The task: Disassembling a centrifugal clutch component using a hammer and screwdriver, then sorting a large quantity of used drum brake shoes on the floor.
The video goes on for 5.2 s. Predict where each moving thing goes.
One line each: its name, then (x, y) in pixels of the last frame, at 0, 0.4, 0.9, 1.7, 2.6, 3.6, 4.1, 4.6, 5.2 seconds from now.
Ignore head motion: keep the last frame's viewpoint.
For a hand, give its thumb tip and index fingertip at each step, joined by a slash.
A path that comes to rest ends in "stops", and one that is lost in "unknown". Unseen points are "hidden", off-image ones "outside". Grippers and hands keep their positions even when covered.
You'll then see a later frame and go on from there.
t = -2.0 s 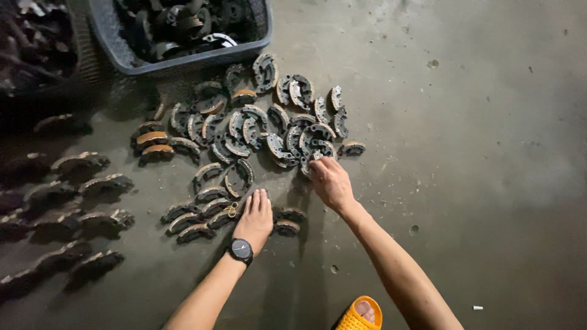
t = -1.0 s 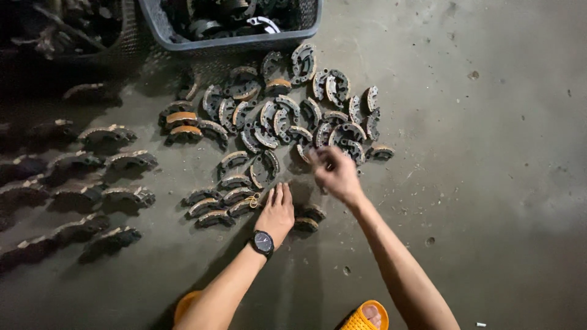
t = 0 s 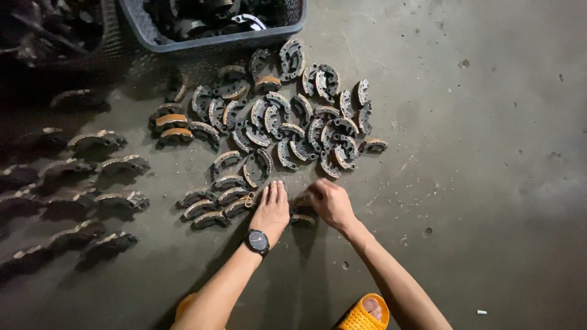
curved brake shoe with tan lining: (372, 146) (372, 146) (372, 146) (372, 146) (372, 146) (365, 127) (335, 120) stops
worn brake shoe with tan lining: (328, 167) (328, 167) (312, 163) (305, 171) stops
brake shoe with orange-brown lining: (342, 159) (342, 159) (342, 159) (342, 159) (331, 157) (312, 134) stops
left hand: (279, 208)/(281, 186) (274, 208)/(277, 187) (263, 211)/(266, 190) (262, 207)/(266, 187) (264, 209)/(269, 188) (264, 209)/(267, 187) (265, 211)/(265, 188) (267, 213)/(267, 189) (273, 212)/(268, 193)
right hand: (311, 193)/(313, 187) (311, 194)/(312, 188) (312, 182)/(313, 163) (314, 174)/(314, 164) (335, 159)/(330, 158) (327, 125)/(347, 126) (292, 108)/(311, 101) (284, 118)/(300, 102) (283, 111)/(294, 100)

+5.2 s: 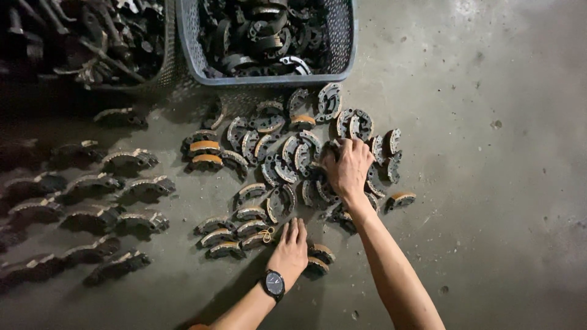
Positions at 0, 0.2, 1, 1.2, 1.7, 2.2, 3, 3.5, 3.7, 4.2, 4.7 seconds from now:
worn brake shoe with tan lining: (343, 219) (343, 219) (343, 219) (343, 215) (341, 203) (340, 188) (346, 191) (359, 190) (356, 211) stops
brake shoe with pale worn lining: (249, 192) (249, 192) (249, 192) (249, 192) (249, 192) (249, 192) (261, 164) (265, 168) (275, 169) (279, 182) hidden
left hand: (299, 250)/(297, 229) (300, 250)/(299, 226) (301, 243)/(302, 222) (298, 238)/(299, 217) (253, 195)/(245, 199) (214, 175)/(208, 169) (276, 177)/(267, 168) (284, 173)/(275, 172) (282, 171)/(278, 168) (286, 181)/(287, 177) (280, 170)/(282, 166)
right hand: (327, 154)/(340, 145) (314, 164)/(322, 152) (336, 159)/(335, 150) (332, 173)/(331, 166) (322, 182)/(319, 171) (332, 190)/(340, 190) (342, 200)/(343, 202) (339, 206)/(344, 208) (339, 207)/(344, 207) (348, 216)/(351, 217) (345, 232)/(354, 233)

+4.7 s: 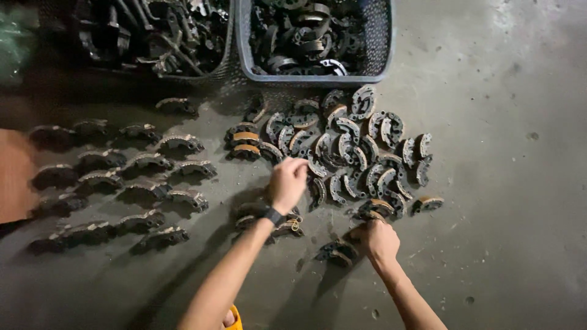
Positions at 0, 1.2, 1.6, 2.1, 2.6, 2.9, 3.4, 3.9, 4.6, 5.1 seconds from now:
grey brake shoe with worn lining: (299, 144) (303, 163) (247, 160) (267, 171) (284, 171) (284, 171) (284, 171) (284, 171) hidden hidden
grey brake shoe with tan edge: (305, 121) (305, 121) (305, 121) (305, 121) (305, 121) (305, 121) (333, 117) (336, 118) hidden hidden
brake shoe with orange lining: (336, 115) (336, 115) (336, 115) (336, 115) (336, 115) (336, 115) (336, 115) (336, 115) (336, 115) (357, 101)
left hand: (300, 164)/(303, 161) (294, 164)/(303, 153) (252, 159)/(248, 149) (265, 172)/(262, 170) (271, 139)/(267, 137) (301, 119)/(298, 113) (322, 130)/(320, 125) (315, 118)/(320, 130) (337, 123)/(333, 118) (330, 120)/(330, 114)

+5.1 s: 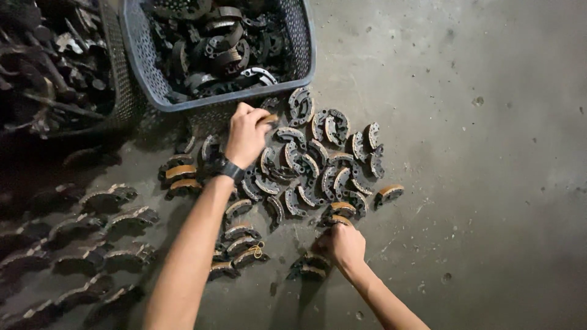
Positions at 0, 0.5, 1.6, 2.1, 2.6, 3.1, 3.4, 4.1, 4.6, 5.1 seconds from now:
brake shoe with orange lining: (267, 120) (258, 151) hidden hidden hidden hidden hidden hidden hidden hidden
silver-grey brake shoe: (267, 160) hidden (247, 163) (233, 143) (233, 148) stops
silver brake shoe with tan lining: (266, 184) (266, 184) (266, 184) (266, 184) (266, 184) (269, 176) (273, 154) (260, 169) (253, 178) (253, 178)
silver brake shoe with orange lining: (292, 156) (292, 156) (292, 156) (292, 156) (292, 156) (292, 156) (292, 156) (299, 154) (310, 155) (284, 226)
left hand: (267, 129)/(265, 123) (261, 162)/(265, 154) (243, 149)/(255, 148) (270, 156)/(255, 145) (257, 152)/(266, 136) (265, 178)/(274, 168) (270, 152)/(275, 159) (279, 154)/(282, 152) (300, 157)/(305, 146) (270, 201)/(286, 198)
right hand: (326, 240)/(335, 239) (324, 235)/(333, 235) (332, 224)/(336, 226) (325, 224)/(334, 225) (321, 228)/(333, 227) (322, 227)/(335, 225) (323, 226)/(334, 225) (325, 224)/(332, 224) (325, 230)/(330, 231) (331, 238)/(331, 239)

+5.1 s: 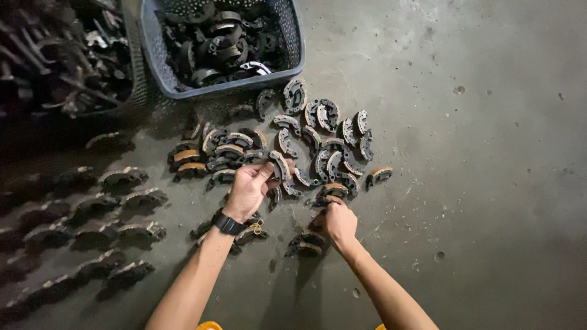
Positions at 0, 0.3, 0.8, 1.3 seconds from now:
silver brake shoe with orange lining: (279, 166) (263, 203) (268, 242) (284, 229)
pair of dark brake shoes: (307, 245) (307, 245) (311, 251) (337, 227)
left hand: (270, 164)/(284, 163) (256, 200)/(275, 195) (284, 254)/(287, 245) (304, 239)/(306, 229)
right hand: (331, 212)/(332, 214) (314, 256)/(316, 236) (324, 256)/(324, 248) (333, 255)/(344, 237)

